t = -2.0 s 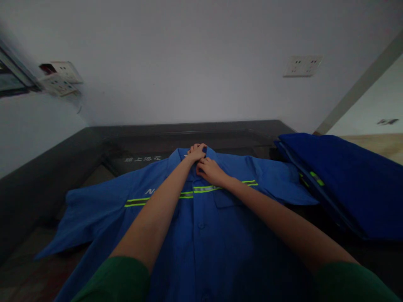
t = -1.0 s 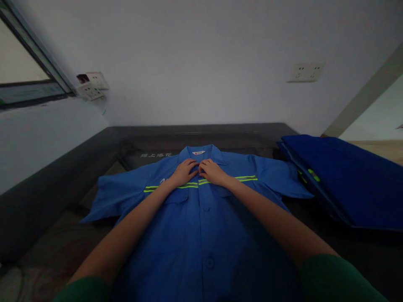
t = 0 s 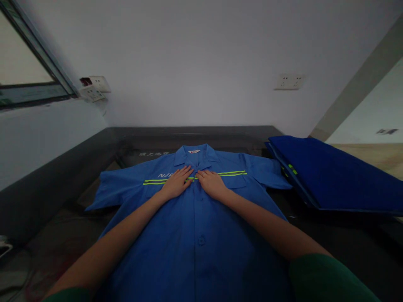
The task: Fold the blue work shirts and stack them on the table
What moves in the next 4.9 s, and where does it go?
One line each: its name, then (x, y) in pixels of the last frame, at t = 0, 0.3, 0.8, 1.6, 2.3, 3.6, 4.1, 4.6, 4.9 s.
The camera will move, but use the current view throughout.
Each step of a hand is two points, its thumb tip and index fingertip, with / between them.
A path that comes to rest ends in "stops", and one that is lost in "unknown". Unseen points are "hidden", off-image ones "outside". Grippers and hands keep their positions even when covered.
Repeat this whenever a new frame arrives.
blue work shirt with neon stripes: (200, 208) (199, 213) (199, 213) (195, 210) (192, 213) stops
left hand: (192, 181)/(194, 170) (192, 179)/(194, 170) (133, 180)/(132, 172) (110, 175)/(100, 175) (103, 172)/(98, 173) (123, 168)/(118, 162) (112, 171)/(105, 169) (111, 162)/(106, 167) (120, 159)/(119, 156)
right hand: (200, 180)/(196, 176) (200, 178)/(195, 175) (180, 173)/(177, 165) (170, 165)/(172, 158) (269, 168)/(275, 162) (257, 165)/(258, 160) (260, 164)/(262, 159) (263, 159)/(264, 156) (249, 154)/(246, 150)

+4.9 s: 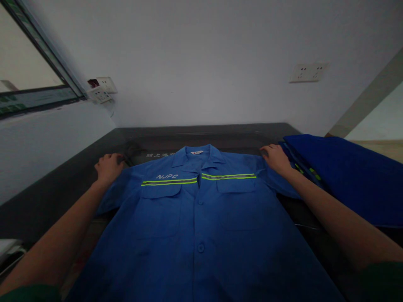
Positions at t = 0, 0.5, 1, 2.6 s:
left hand: (128, 162)/(126, 158) (197, 178)/(196, 167) (196, 176)/(197, 165) (179, 186)/(186, 181)
right hand: (262, 155)/(259, 152) (204, 172)/(202, 171) (201, 167)/(198, 165) (196, 170)/(195, 167)

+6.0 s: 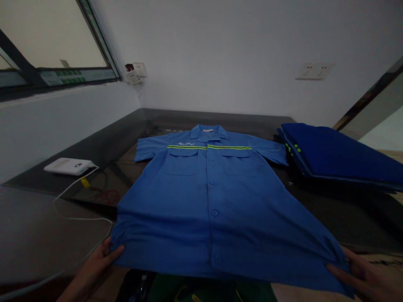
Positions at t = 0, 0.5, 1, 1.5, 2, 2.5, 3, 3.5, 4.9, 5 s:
blue work shirt with neon stripes: (213, 195) (213, 196) (213, 193) (213, 189) (215, 190) (218, 186) (223, 188) (223, 188) (219, 177) (219, 176)

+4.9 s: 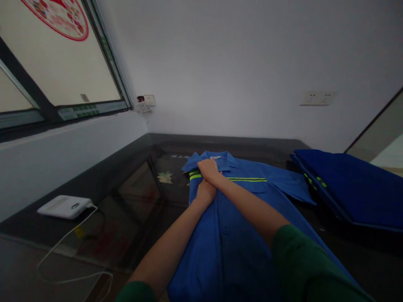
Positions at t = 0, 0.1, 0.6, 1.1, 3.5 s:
blue work shirt with neon stripes: (234, 220) (234, 219) (232, 218) (230, 217) (216, 216)
left hand: (216, 185)/(221, 177) (215, 185)/(222, 175) (197, 159)/(198, 157) (202, 158)/(203, 157) outside
right hand: (203, 166)/(199, 162) (216, 160)/(213, 157) (232, 175)/(233, 165) (235, 174)/(230, 169) unknown

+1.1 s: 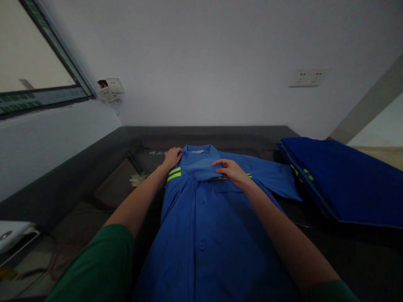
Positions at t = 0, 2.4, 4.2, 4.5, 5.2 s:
blue work shirt with neon stripes: (213, 220) (192, 226) (211, 217) (213, 217) (204, 216)
left hand: (182, 153)/(183, 152) outside unknown

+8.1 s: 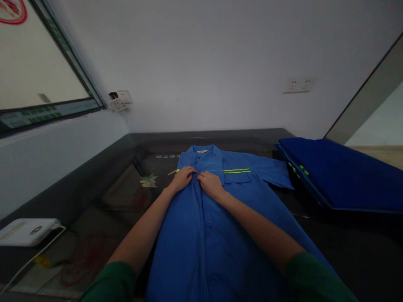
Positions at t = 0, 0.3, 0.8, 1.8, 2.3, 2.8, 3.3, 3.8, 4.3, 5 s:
left hand: (191, 176)/(198, 175) (195, 177)/(200, 177) (198, 182)/(200, 181) (201, 184)/(201, 182) (200, 187)/(203, 185) (200, 194)/(205, 183) (199, 170)/(200, 164) (205, 165)/(200, 159) (206, 165)/(205, 160) (207, 165)/(204, 158)
right hand: (201, 181)/(197, 181) (202, 180)/(200, 179) (203, 182)/(202, 182) (210, 191)/(203, 187) (212, 192)/(204, 188) (212, 193)/(204, 188) (227, 171)/(223, 166) (218, 172)/(216, 167) (226, 174)/(221, 169) (221, 190)/(212, 186)

